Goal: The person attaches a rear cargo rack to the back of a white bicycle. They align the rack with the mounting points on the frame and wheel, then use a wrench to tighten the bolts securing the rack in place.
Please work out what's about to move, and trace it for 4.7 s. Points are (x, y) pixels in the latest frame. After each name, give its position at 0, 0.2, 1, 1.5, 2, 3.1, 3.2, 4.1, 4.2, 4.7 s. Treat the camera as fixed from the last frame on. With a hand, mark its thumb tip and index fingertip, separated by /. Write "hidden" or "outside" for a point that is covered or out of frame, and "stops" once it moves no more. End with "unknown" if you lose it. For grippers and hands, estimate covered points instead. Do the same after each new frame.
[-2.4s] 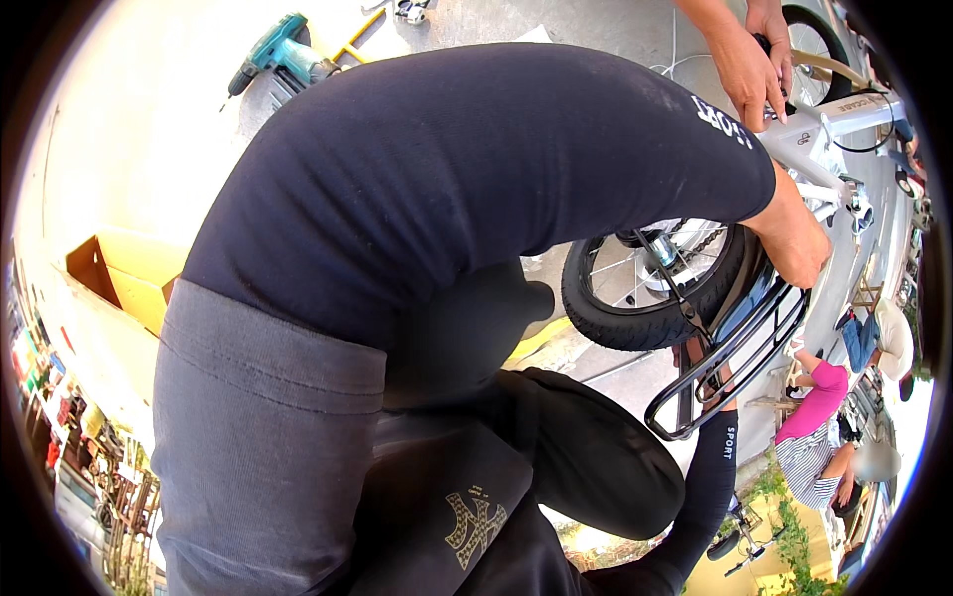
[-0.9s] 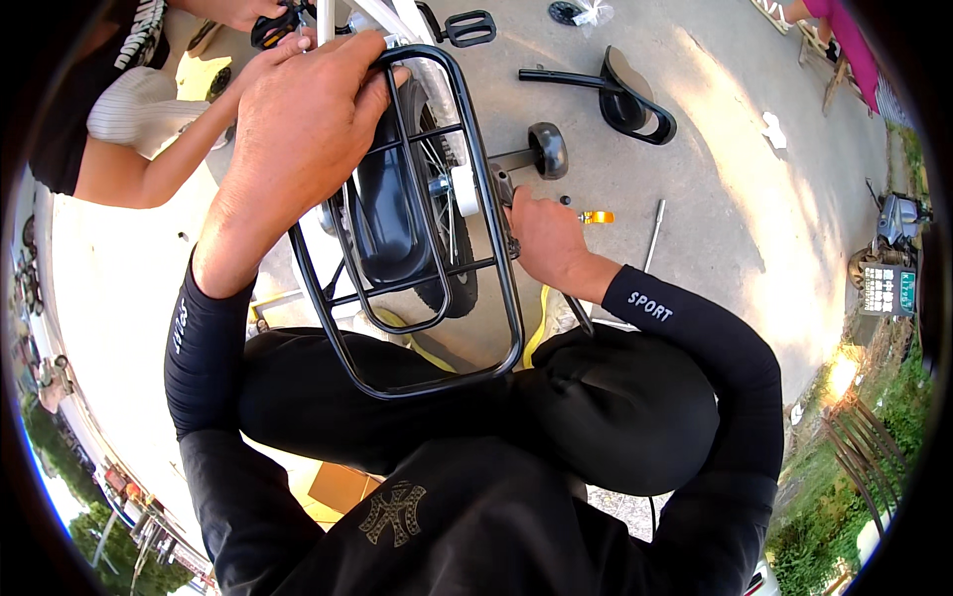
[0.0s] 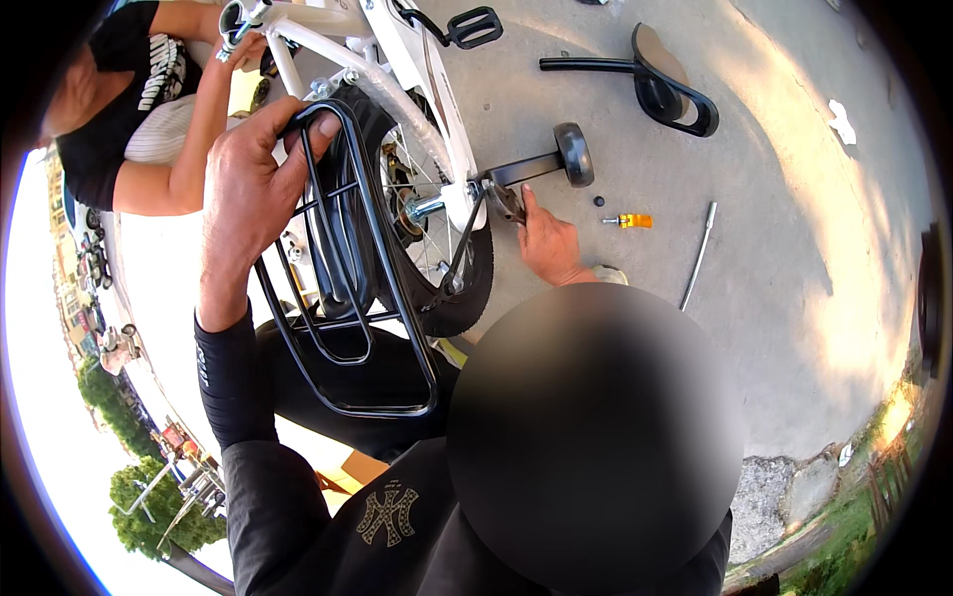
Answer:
adjustable wrench: (530, 223) (533, 223) (560, 183) (582, 263) (582, 261) (582, 261) (582, 261) (593, 258) (591, 258) (585, 238)
left hand: (332, 119)/(311, 120) (331, 119)/(316, 115) (331, 120)/(321, 102) (319, 121)/(315, 108) (318, 126)/(308, 116) (316, 132)/(313, 117) (317, 132)/(313, 115) (309, 128)/(296, 119) (309, 125)/(295, 118) (299, 125)/(290, 117)
right hand: (520, 227)/(524, 186) (525, 225)/(523, 188) (568, 192)/(551, 172) (557, 248)/(551, 220) (514, 182)/(514, 176) (507, 180)/(511, 179) (507, 184)/(510, 182) (577, 264)/(576, 255) (572, 262)/(573, 255) (571, 233)/(573, 226)

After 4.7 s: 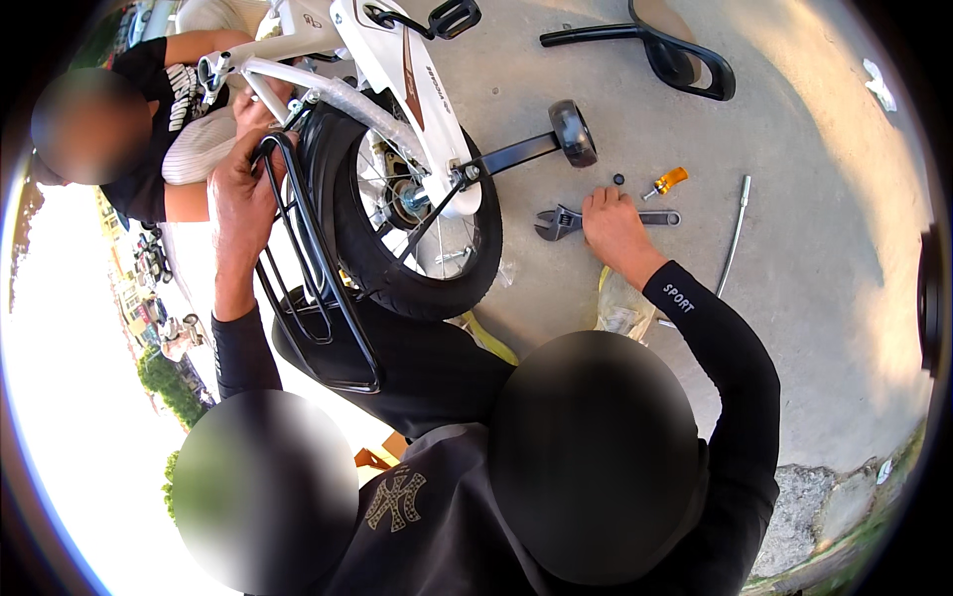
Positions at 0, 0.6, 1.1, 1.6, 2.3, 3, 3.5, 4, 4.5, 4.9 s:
white child's bicycle with black cargo rack: (354, 149) (354, 150) (353, 153) (353, 153) (350, 159) (342, 153) (336, 153) (328, 137) (331, 138) (339, 138)
adjustable wrench: (603, 219) (577, 196) (540, 208) (528, 204) (528, 222) (526, 214) (530, 213) (576, 236) (567, 233) (532, 226)
left hand: (285, 143)/(280, 135) (290, 141)/(285, 137) (289, 141)/(283, 145) (291, 145)/(284, 143) (299, 144)/(287, 141) (293, 143)/(282, 147) (279, 156)/(268, 125) (402, 304)/(354, 184) (391, 295)/(363, 222) (380, 300)/(349, 231)
right hand: (593, 214)/(595, 207) (574, 201)/(578, 187) (535, 182)/(527, 198) (527, 186)/(524, 205) (524, 198)/(525, 216) (517, 197)/(525, 214) (523, 198)/(534, 216) (558, 235)/(574, 253) (551, 219)/(569, 231) (520, 205)/(532, 219)

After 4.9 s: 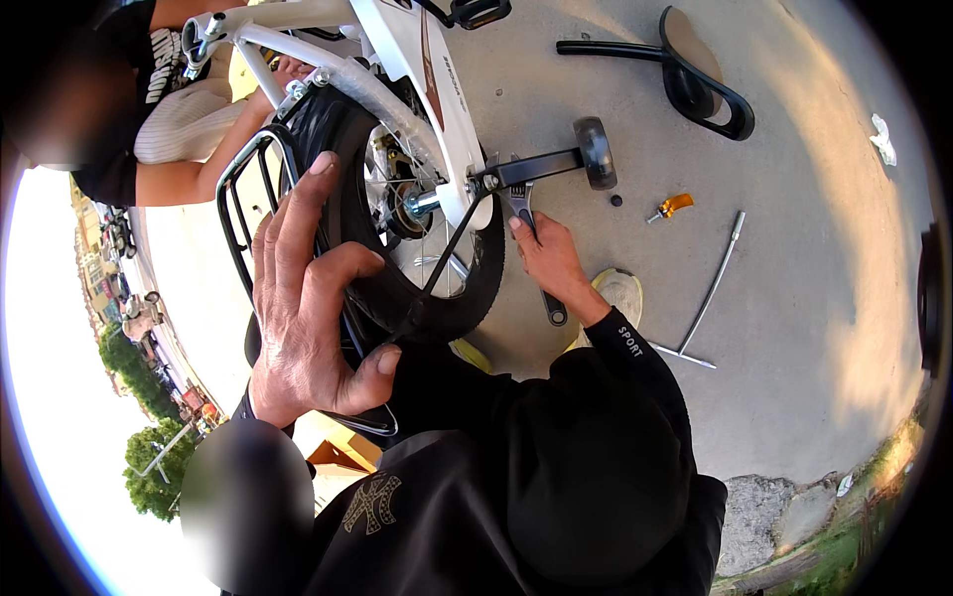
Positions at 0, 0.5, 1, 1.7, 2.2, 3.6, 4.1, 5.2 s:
adjustable wrench: (530, 238) (532, 229) (548, 235) (570, 262) (591, 239) (544, 221) (535, 264) (534, 230)
left hand: (402, 332)/(365, 248) (405, 338)/(367, 252) (407, 335)/(374, 250) (420, 342)/(381, 258) (416, 333)/(377, 248) (410, 346)/(369, 261) (410, 341)/(372, 254) (399, 342)/(363, 261)
right hand: (518, 214)/(527, 228) (511, 205)/(519, 226) (525, 207)/(534, 227) (547, 262)/(566, 269) (570, 229)/(569, 235) (527, 190)/(519, 214) (532, 203)/(514, 234) (516, 193)/(514, 223)

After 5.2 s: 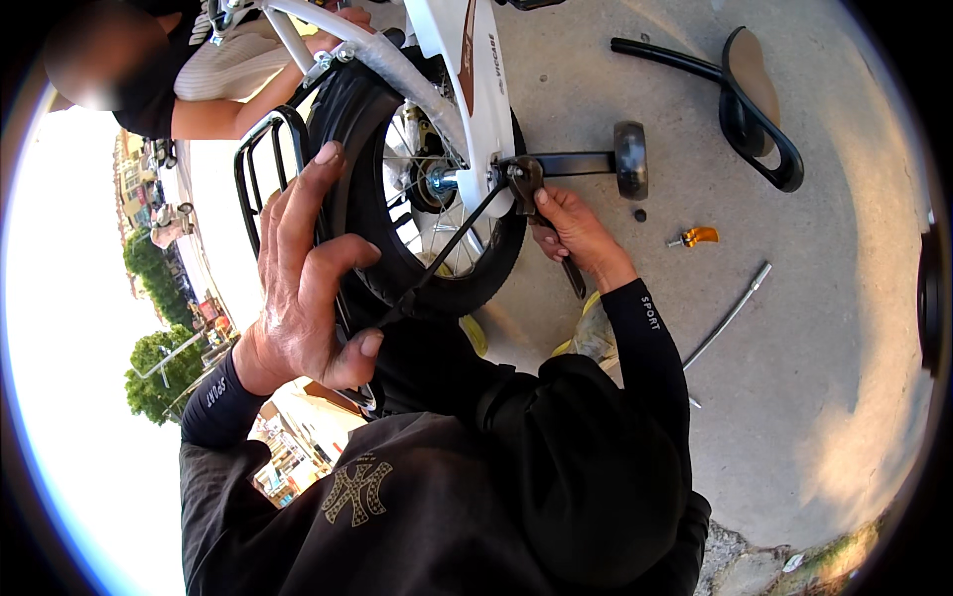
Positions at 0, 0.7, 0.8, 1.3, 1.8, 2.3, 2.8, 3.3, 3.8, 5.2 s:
white child's bicycle with black cargo rack: (381, 113) (372, 123) (374, 121) (376, 120) (377, 120) (380, 119) (368, 129) (376, 123) (378, 119) (347, 133)
adjustable wrench: (549, 228) (526, 273) (556, 273) (562, 233) (556, 235) (541, 257) (571, 259) (564, 229) (557, 221) (555, 274)
right hand: (538, 189)/(532, 216) (545, 202)/(520, 237) (563, 208)/(540, 239) (549, 196)/(538, 211) (542, 192)/(536, 228) (541, 202)/(525, 237) (573, 204)/(556, 236) (548, 193)/(543, 221) (537, 213)/(543, 225) (538, 237)/(546, 284)

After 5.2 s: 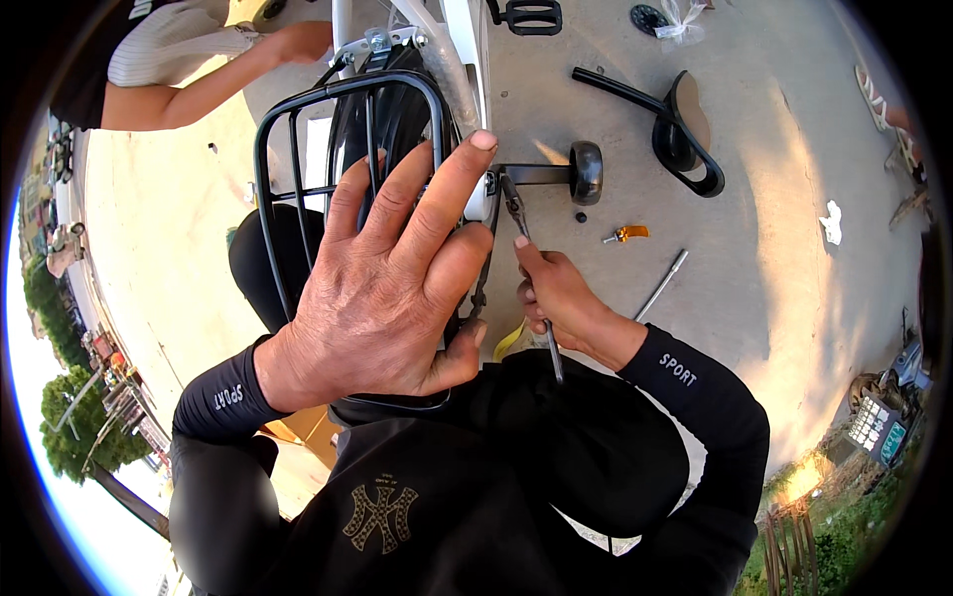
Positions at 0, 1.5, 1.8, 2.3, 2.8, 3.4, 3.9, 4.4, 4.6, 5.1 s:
white child's bicycle with black cargo rack: (417, 119) (428, 140) (413, 138) (372, 111) (399, 98) (396, 96) (417, 124) (435, 130) stops
adjustable wrench: (533, 268) (524, 265) (517, 264) (511, 298) (453, 356) (377, 347) (545, 282) (524, 257) (521, 251) (515, 244)
left hand: (464, 314)/(463, 240) (459, 305)/(462, 228) (460, 307)/(466, 231) (482, 330)/(461, 255) (507, 344)/(492, 258) (496, 341)/(479, 263) (475, 318)/(450, 240) (464, 317)/(446, 244) (475, 326)/(438, 250) (466, 320)/(439, 247)
right hand: (518, 236)/(523, 278) (511, 246)/(522, 220) (523, 271)/(526, 270) (539, 279)/(538, 295) (543, 287)/(547, 321) (551, 271)/(561, 295) (542, 288)/(554, 286) (511, 266)/(524, 257) (506, 263)/(518, 253) (497, 242)/(509, 227)

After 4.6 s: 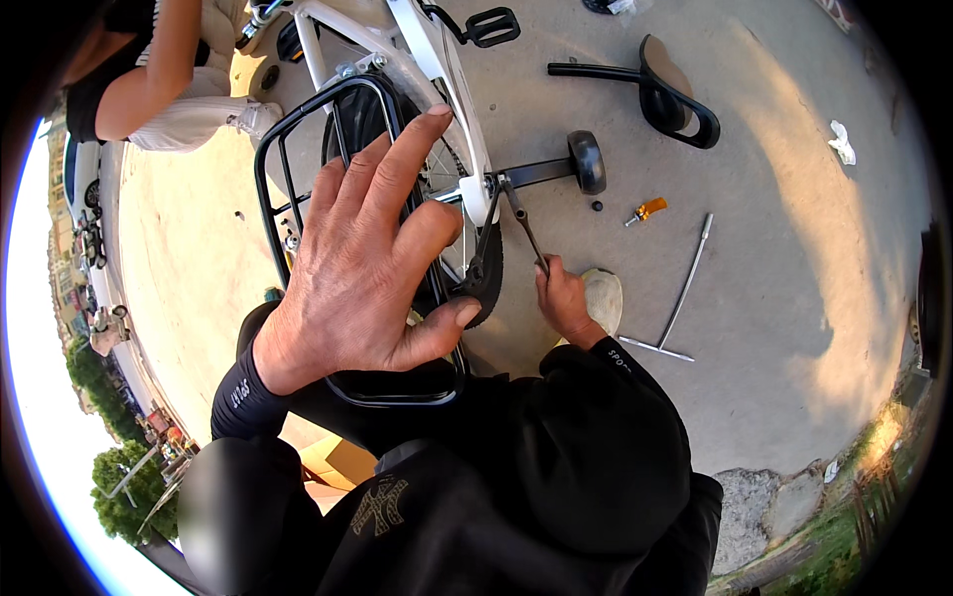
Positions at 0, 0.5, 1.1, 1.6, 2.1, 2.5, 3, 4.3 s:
white child's bicycle with black cargo rack: (393, 116) (393, 111) (410, 119) (398, 120) (386, 121) (389, 119) (394, 121) (350, 162)
adjustable wrench: (530, 238) (526, 236) (573, 268) (547, 254) (547, 254) (547, 254) (547, 254) hidden
small black nut cap: (597, 206) (597, 206) (597, 206) (581, 219) (508, 179) (511, 183) (504, 188) hidden
left hand: (473, 296)/(426, 230) (464, 293)/(424, 225) (463, 290)/(425, 225) (469, 296)/(416, 232) (468, 298)/(428, 233) (474, 304)/(433, 237) (471, 314)/(432, 255) (374, 144)/(362, 100)
right hand: (534, 272)/(543, 260) (522, 254)/(530, 237) (582, 293)/(592, 272) (573, 217)/(581, 203) (514, 185)/(506, 174) (516, 189)/(508, 177) (510, 196)/(503, 179) (563, 278)/(564, 265)

